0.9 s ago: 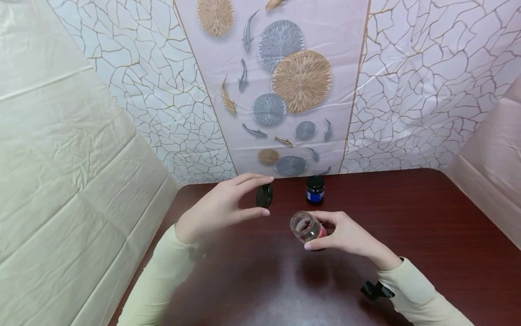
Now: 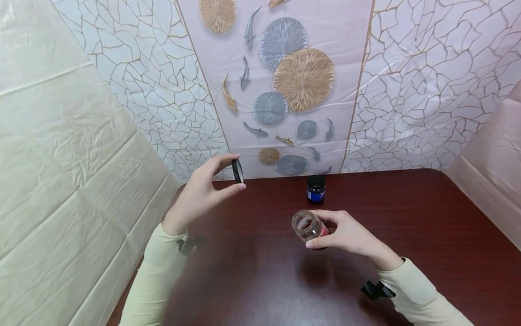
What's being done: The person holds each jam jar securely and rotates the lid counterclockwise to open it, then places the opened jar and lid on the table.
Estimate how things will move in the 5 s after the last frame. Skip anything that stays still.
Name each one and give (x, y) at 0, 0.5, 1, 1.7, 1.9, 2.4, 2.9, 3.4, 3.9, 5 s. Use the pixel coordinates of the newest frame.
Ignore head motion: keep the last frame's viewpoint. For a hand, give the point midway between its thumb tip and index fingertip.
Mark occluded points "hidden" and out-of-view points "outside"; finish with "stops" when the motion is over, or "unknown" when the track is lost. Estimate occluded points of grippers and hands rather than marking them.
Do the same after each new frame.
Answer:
glass jam jar with red label: (310, 227) (311, 226) (313, 225) (316, 222) (317, 222) (318, 222) (320, 221) (321, 219) (323, 215) (344, 205)
black lid of red-label jar, white inside: (238, 171) (227, 167) (220, 170) (222, 190) (221, 196) (223, 207) (223, 213) (222, 217) (219, 219) (214, 220)
left hand: (248, 171) (234, 168) (227, 172) (229, 188) (229, 194) (231, 205) (230, 211) (229, 214) (225, 218) (223, 221)
right hand: (309, 227) (309, 226) (312, 224) (316, 222) (316, 222) (317, 222) (318, 221) (320, 220) (322, 217) (342, 204)

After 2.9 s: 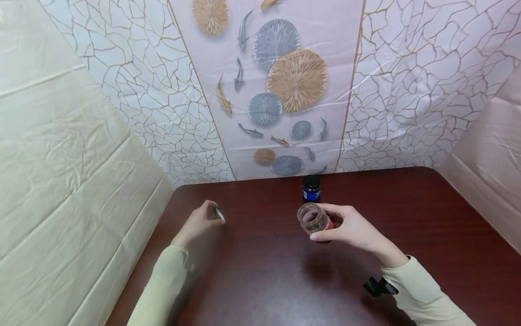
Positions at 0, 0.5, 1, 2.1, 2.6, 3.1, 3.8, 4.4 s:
glass jam jar with red label: (315, 220) (317, 218) (319, 215) (339, 204) (351, 200) (365, 196) (386, 201) (393, 206)
black lid of red-label jar, white inside: (219, 215) (218, 218) (215, 221) (211, 221) stops
left hand: (226, 212) (225, 216) (222, 219) stops
right hand: (314, 220) (315, 220) (318, 216) (336, 203) (349, 199) (363, 195) (383, 201) (392, 205)

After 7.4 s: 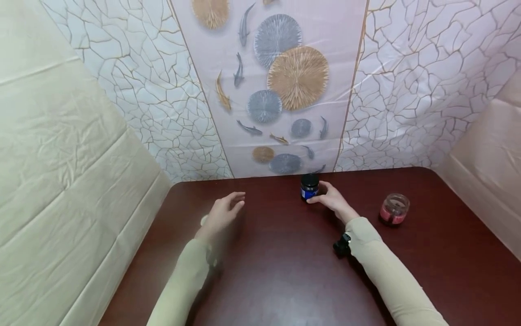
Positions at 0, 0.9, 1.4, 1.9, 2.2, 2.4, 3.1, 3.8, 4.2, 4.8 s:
glass jam jar with blue label: (309, 191) (309, 190) (315, 172) (328, 154) (329, 157) (325, 169) (307, 216) (302, 232) (301, 225) (305, 208)
black lid of blue-label jar, white inside: (310, 179) (309, 181) (316, 161) (330, 137) (332, 139) (326, 152) (304, 198) (298, 213) (296, 208) (298, 196)
left hand: (250, 197) (258, 205) (262, 200) (280, 173) (288, 163) (298, 162) (322, 203) (322, 214) (320, 207) (320, 192)
right hand: (319, 189) (311, 189) (316, 172) (326, 153) (327, 157) (323, 168) (306, 212) (301, 222) (299, 219) (300, 204)

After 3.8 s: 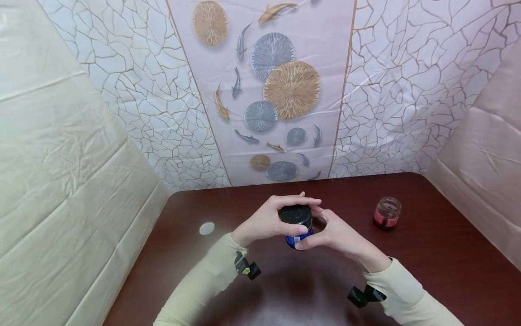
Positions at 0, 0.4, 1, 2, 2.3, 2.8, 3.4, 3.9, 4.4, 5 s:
glass jam jar with blue label: (299, 232) (298, 225) (301, 209) (297, 250) (296, 242) (299, 225) (301, 213) (299, 240) (296, 232) (298, 215)
black lid of blue-label jar, white inside: (295, 214) (293, 210) (294, 199) (290, 230) (290, 222) (290, 209) (290, 202) (292, 221) (290, 213) (288, 203)
left hand: (317, 214) (315, 208) (315, 195) (313, 234) (314, 221) (310, 203) (309, 193) (306, 218) (307, 210) (306, 197)
right hand: (298, 223) (295, 221) (297, 207) (296, 242) (294, 235) (292, 222) (296, 211) (297, 240) (293, 230) (292, 213)

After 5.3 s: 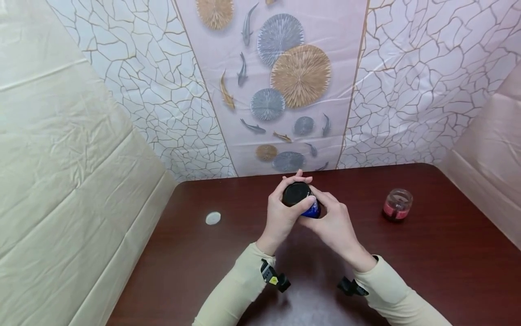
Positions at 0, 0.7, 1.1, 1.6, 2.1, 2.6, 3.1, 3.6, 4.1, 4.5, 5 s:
glass jam jar with blue label: (307, 206) (304, 231) (305, 220) (306, 207) (309, 224) (308, 234) (309, 218) (308, 211) (310, 209) (306, 227) (308, 223)
black lid of blue-label jar, white inside: (297, 194) (296, 213) (298, 203) (300, 191) (304, 202) (302, 212) (302, 198) (303, 193) (306, 190) (297, 207) (300, 204)
left hand: (315, 186) (305, 208) (307, 199) (300, 185) (302, 190) (310, 206) (311, 195) (304, 191) (299, 192) (303, 197) (302, 199)
right hand: (304, 200) (302, 230) (301, 217) (301, 203) (308, 217) (308, 231) (307, 212) (306, 208) (309, 207) (302, 224) (305, 218)

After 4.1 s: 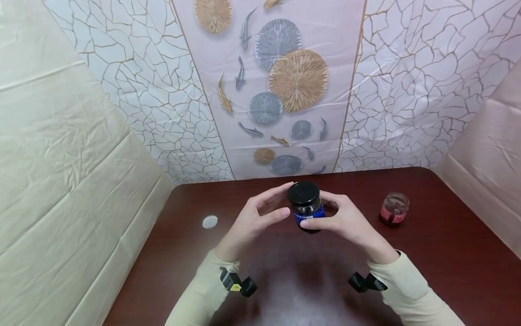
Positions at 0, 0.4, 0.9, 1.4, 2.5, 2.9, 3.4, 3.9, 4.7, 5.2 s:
glass jam jar with blue label: (308, 212) (303, 231) (305, 226) (307, 222) (302, 229) (301, 223) (304, 210) (304, 196) (309, 183) (311, 185)
black lid of blue-label jar, white inside: (304, 193) (295, 210) (297, 207) (300, 203) (293, 211) (293, 204) (284, 190) (265, 180) (233, 187) (212, 188)
left hand: (297, 195) (300, 200) (300, 202) (294, 202) (303, 211) (302, 204) (293, 186) (271, 178) (240, 185) (220, 188)
right hand: (306, 210) (299, 227) (302, 221) (305, 217) (299, 228) (298, 219) (302, 210) (302, 197) (306, 188) (309, 189)

